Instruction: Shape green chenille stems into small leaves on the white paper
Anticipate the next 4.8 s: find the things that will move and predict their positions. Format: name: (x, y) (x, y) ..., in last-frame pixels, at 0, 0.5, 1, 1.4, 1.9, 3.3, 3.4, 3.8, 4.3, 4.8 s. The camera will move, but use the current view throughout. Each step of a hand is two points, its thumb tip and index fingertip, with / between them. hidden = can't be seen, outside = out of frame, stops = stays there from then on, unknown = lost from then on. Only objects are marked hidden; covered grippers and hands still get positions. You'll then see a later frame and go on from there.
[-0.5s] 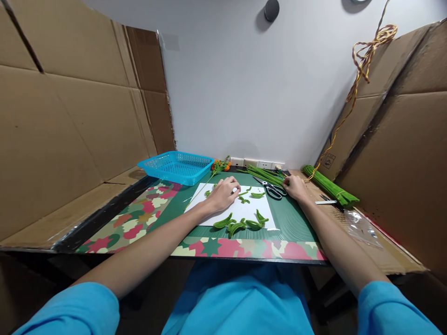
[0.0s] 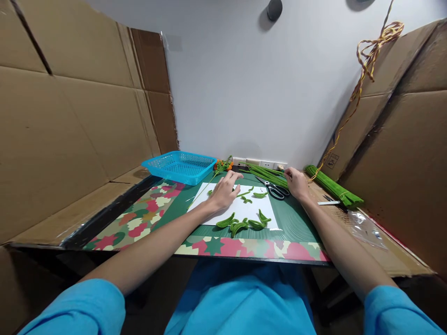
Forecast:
green chenille stem: (267, 170) (256, 172) (256, 171) (255, 167) (255, 163) (257, 163) (258, 162) (257, 163) stops
left hand: (239, 185)/(244, 178) (233, 175)/(233, 163) (235, 179)/(238, 179) (236, 177)/(236, 187) (240, 178)/(241, 186) (251, 187)/(246, 194) (251, 188)/(247, 194) (251, 189)/(248, 196) (250, 189)/(247, 195) (249, 190)/(243, 198)
right hand: (285, 173)/(283, 175) (274, 179)/(275, 181) (280, 172)/(280, 175) (279, 173)/(276, 173) (275, 174)/(274, 176) (256, 182)/(258, 184) stops

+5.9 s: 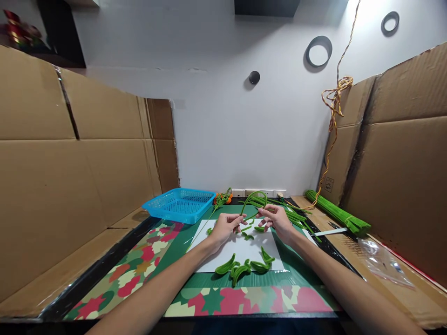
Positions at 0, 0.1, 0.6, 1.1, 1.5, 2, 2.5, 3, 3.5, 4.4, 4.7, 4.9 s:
green chenille stem: (256, 193) (256, 192) (256, 191) (256, 191) (254, 192) (252, 192) (253, 194) (255, 202) (254, 204) (256, 218) (254, 207) (256, 208)
left hand: (247, 216)/(248, 219) (246, 215)/(246, 216) (243, 212)/(245, 216) (247, 218)/(243, 221) (246, 219)/(243, 223) (247, 220)/(240, 226) (245, 221)/(239, 225) (246, 223)/(239, 228) (246, 220)/(239, 226) (248, 217)/(243, 222) (245, 212)/(242, 217) (248, 213)/(245, 218)
right hand: (259, 209)/(263, 213) (259, 209)/(263, 213) (258, 209)/(262, 213) (257, 208)/(262, 211) (255, 208)/(260, 213) (254, 207)/(258, 212) (258, 201)/(260, 209) (264, 205)/(262, 206) (264, 206)/(260, 205) (272, 208)/(268, 206) (266, 217)/(264, 200) (266, 218)/(263, 204)

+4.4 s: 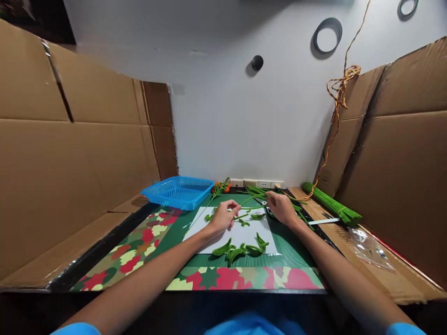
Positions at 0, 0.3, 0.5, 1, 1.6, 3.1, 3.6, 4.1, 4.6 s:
green chenille stem: (251, 207) (250, 196) (252, 197) (251, 209) (254, 211) (252, 214) stops
left hand: (243, 205)/(239, 210) (242, 200)/(238, 205) (244, 202)/(241, 206) (251, 208)/(248, 213) (250, 207)/(247, 211) (243, 201)/(241, 204) (245, 202)/(243, 205) (252, 212)/(250, 215) (255, 214)/(250, 214)
right hand: (268, 198)/(264, 196) (261, 206)/(260, 190) (262, 207)/(259, 193) (252, 216)/(247, 207) (253, 215)/(255, 207) (253, 210)/(255, 207) (254, 208)/(252, 203) (250, 216)/(251, 216) (251, 215)/(255, 223)

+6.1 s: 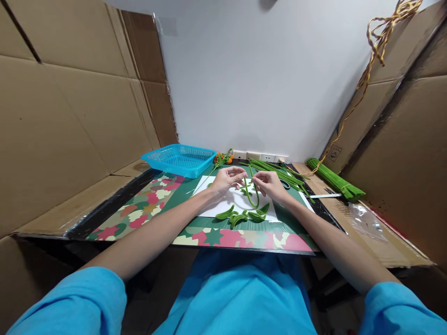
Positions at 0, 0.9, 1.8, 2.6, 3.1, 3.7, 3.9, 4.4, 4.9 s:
green chenille stem: (254, 202) (245, 194) (237, 190) (242, 184) stops
left hand: (249, 174)/(245, 172) (244, 172)/(242, 170) (252, 178)/(249, 182) (249, 175)/(250, 179) (251, 175)/(249, 181) (252, 177)/(252, 183) (252, 176)/(253, 182) (252, 179)/(252, 183) (250, 179)/(250, 189)
right hand: (251, 179)/(253, 184) (254, 174)/(258, 177) (247, 183)/(252, 186) (254, 174)/(253, 176) (255, 173)/(253, 173) (254, 176)/(253, 179) (254, 174)/(254, 178) (254, 175)/(253, 180) (250, 178)/(256, 192)

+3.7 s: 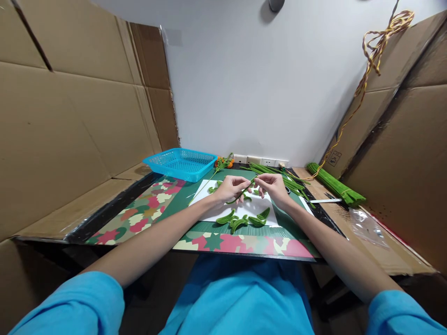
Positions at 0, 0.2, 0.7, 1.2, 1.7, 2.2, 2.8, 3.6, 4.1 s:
green chenille stem: (243, 191) (243, 190) (244, 188) (244, 191) (247, 191) (250, 186) (253, 183) stops
left hand: (253, 181)/(253, 187) (253, 181)/(254, 186) (253, 183)/(253, 187) (251, 184)/(251, 194) (254, 186)/(253, 195) (255, 185)/(253, 194) (254, 185)/(250, 196) (252, 185)/(244, 193) (249, 176)/(250, 187)
right hand: (255, 180)/(254, 184) (255, 179)/(254, 183) (255, 179)/(254, 184) (251, 182)/(257, 196) (252, 181)/(259, 196) (255, 178)/(257, 193) (257, 176)/(259, 190) (265, 170)/(266, 187) (264, 170)/(268, 188)

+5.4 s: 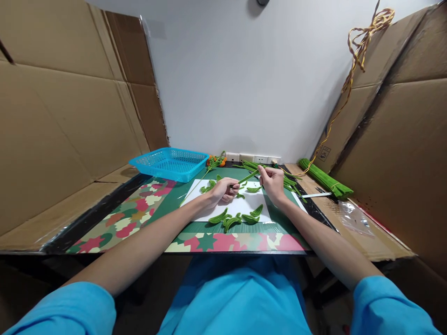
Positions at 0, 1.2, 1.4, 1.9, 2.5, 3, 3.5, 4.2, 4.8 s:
left hand: (240, 182)/(233, 187) (246, 190)/(235, 199) (245, 191)/(235, 199) (240, 194)/(234, 198) (241, 190)/(235, 198) (241, 192)/(236, 200) (245, 192)/(238, 201) stops

